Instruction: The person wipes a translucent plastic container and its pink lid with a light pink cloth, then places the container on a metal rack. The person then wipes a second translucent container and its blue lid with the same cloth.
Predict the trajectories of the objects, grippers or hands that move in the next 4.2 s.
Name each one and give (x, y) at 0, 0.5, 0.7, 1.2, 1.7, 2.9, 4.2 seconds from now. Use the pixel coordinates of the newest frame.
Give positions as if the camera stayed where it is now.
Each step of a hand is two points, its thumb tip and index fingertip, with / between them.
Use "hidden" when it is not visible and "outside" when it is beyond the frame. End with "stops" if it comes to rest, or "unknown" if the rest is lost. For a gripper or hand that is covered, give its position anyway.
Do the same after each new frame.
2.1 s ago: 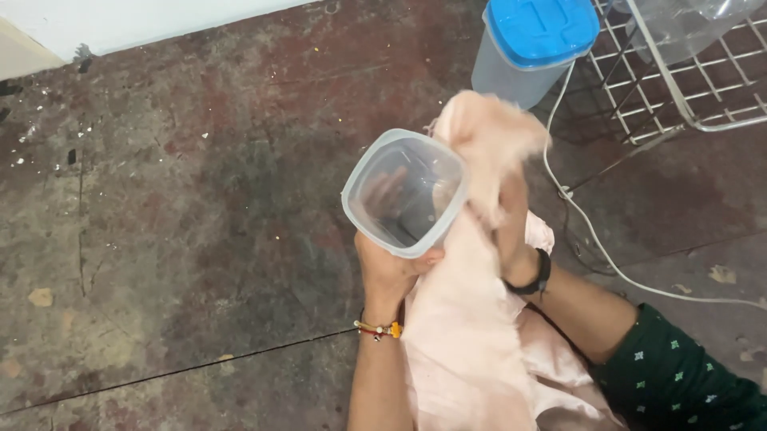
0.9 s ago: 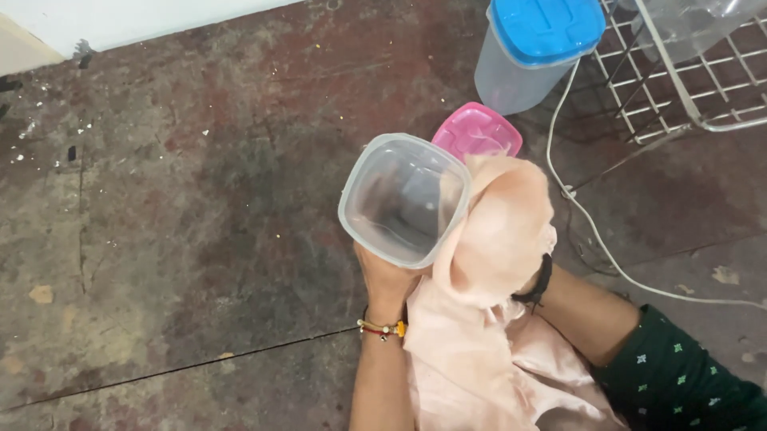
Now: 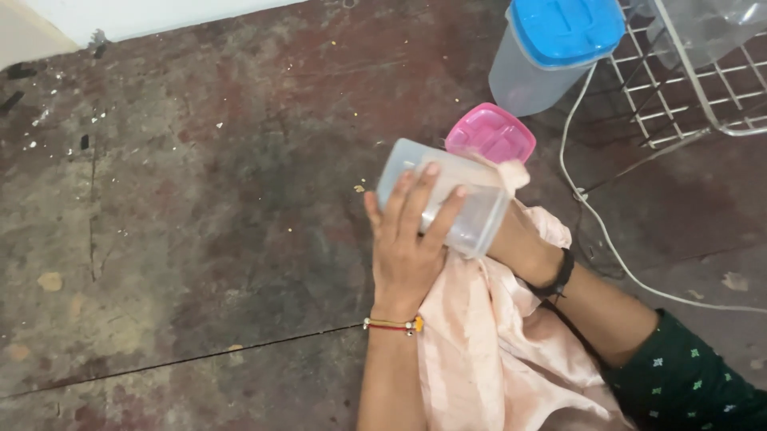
translucent plastic container: (443, 196) (456, 199) (459, 199) (445, 192) (383, 164) (355, 156) (355, 156)
pink plastic lid: (490, 135) (490, 135) (490, 135) (490, 135) hidden (466, 239) (442, 194)
light pink satin cloth: (497, 323) (496, 334) (495, 334) (498, 335) (490, 307) (511, 363) (505, 336)
left hand: (437, 216)/(462, 188) (445, 220)/(471, 194) (457, 223)/(476, 197) (454, 223)/(452, 183) (417, 203)/(318, 178) (461, 258)/(461, 171) (424, 203)/(470, 187)
right hand: (436, 220)/(425, 194) (446, 235)/(434, 202) (452, 227)/(436, 199) (459, 213)/(438, 190) (489, 175)/(499, 150) (475, 312)/(453, 263) (481, 250)/(472, 219)

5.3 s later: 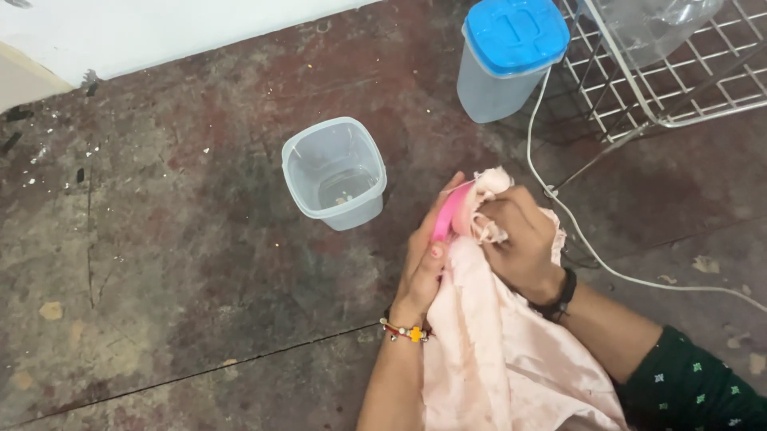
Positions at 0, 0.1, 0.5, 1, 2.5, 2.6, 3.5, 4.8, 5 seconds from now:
pink plastic lid: (448, 213) (439, 211) (464, 219) (459, 213) (468, 222) (463, 219) (453, 218) (469, 200) (468, 197)
light pink satin cloth: (494, 323) (497, 329) (499, 326) (497, 335) (500, 333) (500, 333) (499, 328) (500, 312) (501, 309)
left hand: (436, 245)/(461, 181) (419, 245)/(449, 181) (458, 248)/(469, 183) (454, 243)/(463, 180) (460, 258)/(471, 187) (450, 256)/(468, 183) (429, 241)/(462, 179) (457, 229)/(464, 200) (455, 227)/(460, 193)
right hand: (472, 221)/(483, 211) (459, 248)/(461, 224) (484, 216)/(503, 209) (462, 262)/(471, 249) (472, 245)/(485, 233) (476, 231)/(494, 214) (479, 228)/(486, 211) (482, 219)/(497, 197) (485, 214)/(496, 194)

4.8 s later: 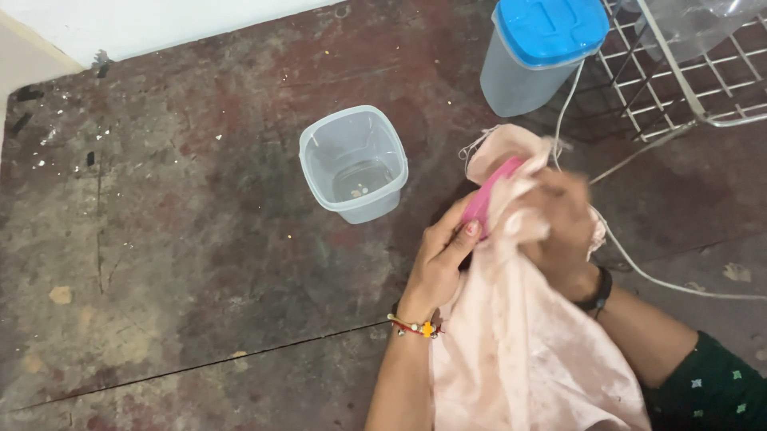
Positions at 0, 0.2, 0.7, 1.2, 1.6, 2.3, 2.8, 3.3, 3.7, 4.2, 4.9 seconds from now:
pink plastic lid: (489, 194) (489, 191) (484, 195) (487, 198) (477, 190) (490, 185) (474, 180) (476, 188) (490, 199) (486, 186) (478, 185)
left hand: (476, 224)/(483, 194) (474, 222)/(480, 187) (465, 218)/(473, 188) (464, 222)/(474, 192) (466, 220)/(468, 187) (467, 223)/(475, 190) (445, 216)/(454, 181) (453, 221)/(462, 186) (477, 227)/(480, 197) (470, 220)/(474, 191) (462, 217)/(465, 187)
right hand: (501, 215)/(519, 192) (505, 209)/(518, 189) (524, 194)/(545, 178) (518, 195)/(543, 180) (476, 263)/(474, 245) (479, 256)/(489, 229) (496, 251)/(489, 225) (524, 209)/(523, 187) (526, 210)/(533, 193) (498, 224)/(507, 202) (495, 232)/(490, 211)

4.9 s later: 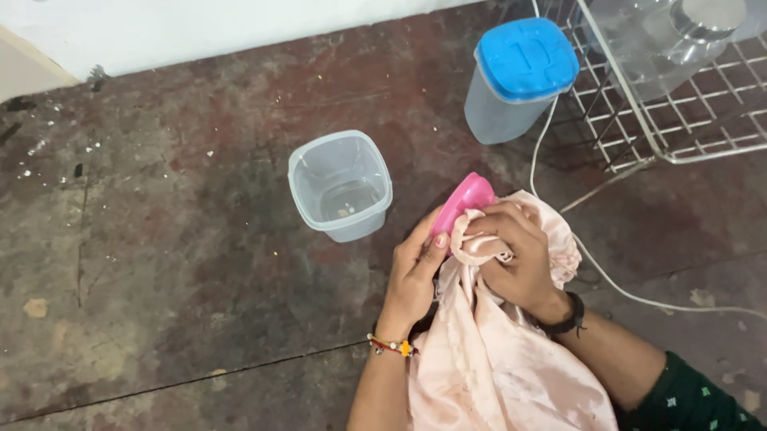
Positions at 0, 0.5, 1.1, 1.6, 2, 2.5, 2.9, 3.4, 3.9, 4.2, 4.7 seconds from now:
pink plastic lid: (463, 205) (458, 205) (469, 211) (456, 205) (456, 211) (460, 214) (473, 211) (447, 201) (436, 195) (439, 200) (463, 212)
left hand: (447, 234)/(451, 206) (441, 236)/(445, 206) (450, 241)/(454, 218) (433, 232)/(439, 205) (441, 235)/(445, 206) (443, 238)/(448, 207) (447, 242)/(453, 214) (415, 234)/(424, 196) (402, 228)/(409, 194) (391, 226)/(407, 194) (414, 235)/(432, 221)
right hand: (478, 249)/(473, 229) (477, 252)/(466, 231) (478, 253)/(477, 229) (467, 268)/(457, 246) (477, 247)/(476, 231) (491, 229)/(496, 211) (455, 275)/(471, 249) (477, 250)/(476, 228) (446, 318)/(429, 278) (450, 264)/(471, 237) (448, 262)/(494, 188)

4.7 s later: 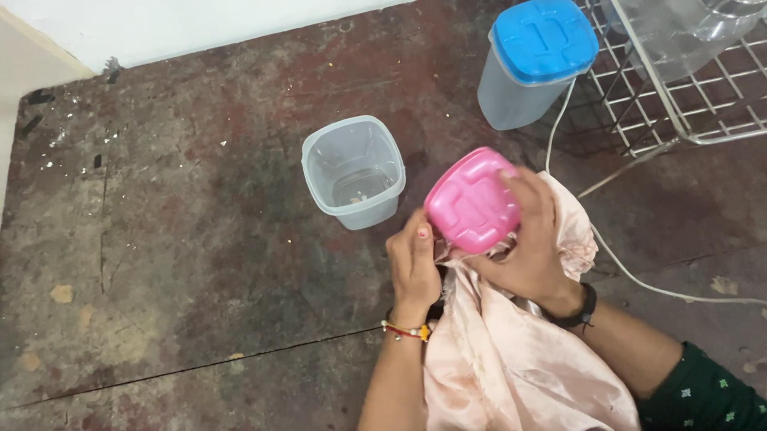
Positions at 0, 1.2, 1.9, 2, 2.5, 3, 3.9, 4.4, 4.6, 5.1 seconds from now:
translucent plastic container: (354, 171) (401, 169) (466, 194) (465, 194) (453, 181) (462, 149) (460, 157) (450, 142) (428, 130) (409, 125)
pink plastic lid: (475, 200) (516, 192) (524, 177) (522, 178) (511, 194) (489, 208) (477, 212) (465, 201) (432, 186) (409, 171)
light pink satin cloth: (513, 335) (513, 335) (513, 335) (513, 335) (513, 335) (513, 335) (513, 335) (513, 335) (505, 324) (503, 320)
left hand: (425, 224)/(443, 209) (435, 217)/(347, 188) (477, 246)/(457, 186) (477, 246)/(460, 187) (449, 236)/(458, 189) (464, 230)/(445, 189) (470, 232)/(445, 189) (441, 214)/(421, 191) (391, 202)/(380, 183) (377, 202)/(369, 188)
right hand: (460, 250)/(507, 175) (499, 262)/(551, 157) (531, 251)/(536, 146) (526, 250)/(534, 145) (514, 224)/(546, 141) (520, 210)/(528, 161) (507, 214)/(512, 172) (495, 212)/(523, 155) (479, 227)/(495, 171) (471, 243)/(474, 216)

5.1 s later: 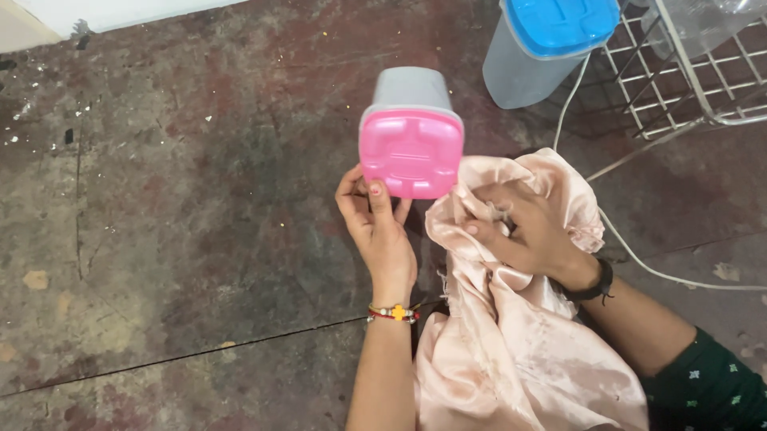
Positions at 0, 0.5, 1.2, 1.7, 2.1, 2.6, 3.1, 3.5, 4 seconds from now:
translucent plastic container: (411, 102) (473, 142) (484, 128) (479, 124) (493, 130) (452, 138) (434, 142) (438, 134) (392, 147)
pink plastic lid: (410, 153) (433, 188) (454, 173) (467, 178) (444, 179) (431, 203) (436, 210) (409, 191) (371, 214)
left hand: (375, 186)/(366, 171) (388, 183)/(386, 165) (442, 189)/(401, 146) (459, 199)/(423, 154) (462, 210)/(379, 146) (478, 221)/(440, 187) (475, 228)/(444, 202) (457, 203)/(372, 154) (390, 206)/(324, 170)
right hand: (474, 230)/(477, 202) (484, 278)/(485, 261) (460, 250)/(467, 213) (471, 229)/(471, 204) (475, 223)/(496, 212) (469, 222)/(490, 200) (477, 215)/(489, 183) (464, 237)/(468, 196) (501, 222)/(509, 195)

